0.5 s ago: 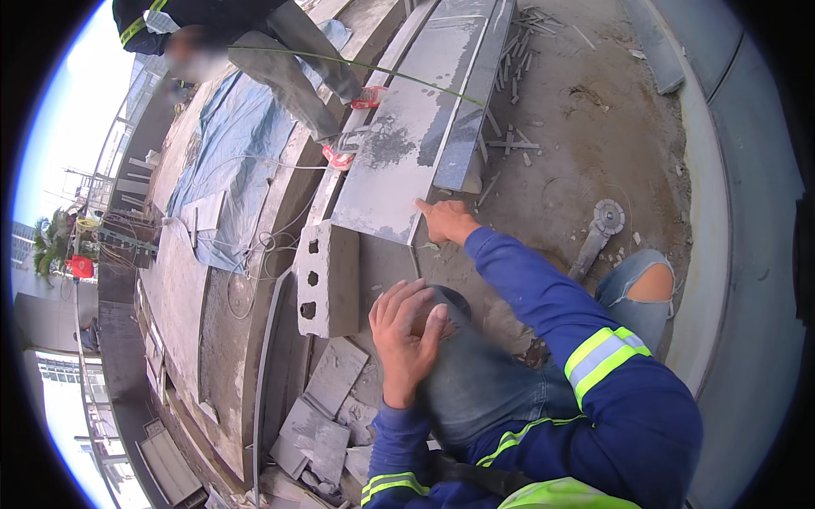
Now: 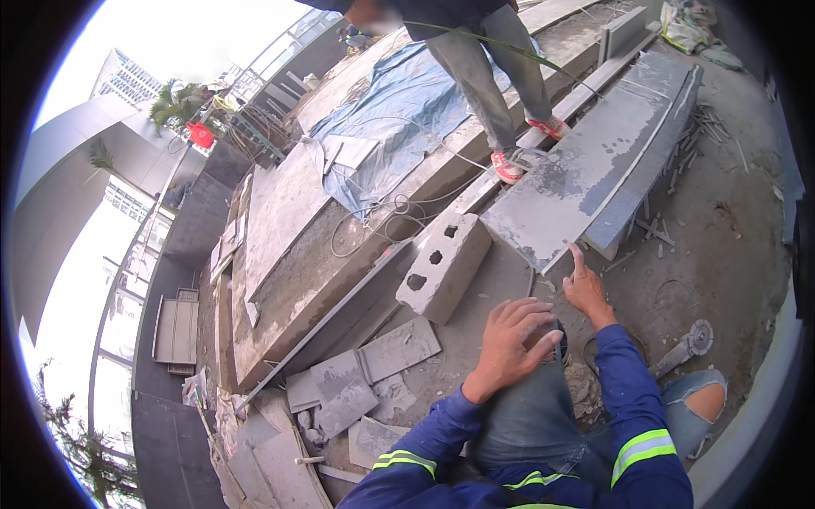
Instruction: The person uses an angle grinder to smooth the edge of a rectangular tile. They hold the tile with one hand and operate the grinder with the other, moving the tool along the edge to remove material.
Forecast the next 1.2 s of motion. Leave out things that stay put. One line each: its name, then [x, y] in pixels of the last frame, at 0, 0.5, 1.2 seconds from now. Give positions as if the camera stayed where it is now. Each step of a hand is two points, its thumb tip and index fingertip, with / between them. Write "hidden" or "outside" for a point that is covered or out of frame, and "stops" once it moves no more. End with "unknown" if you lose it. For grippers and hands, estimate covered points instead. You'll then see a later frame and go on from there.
right hand: [568, 280]/[571, 241] [587, 287]/[601, 255] [595, 290]/[605, 271]

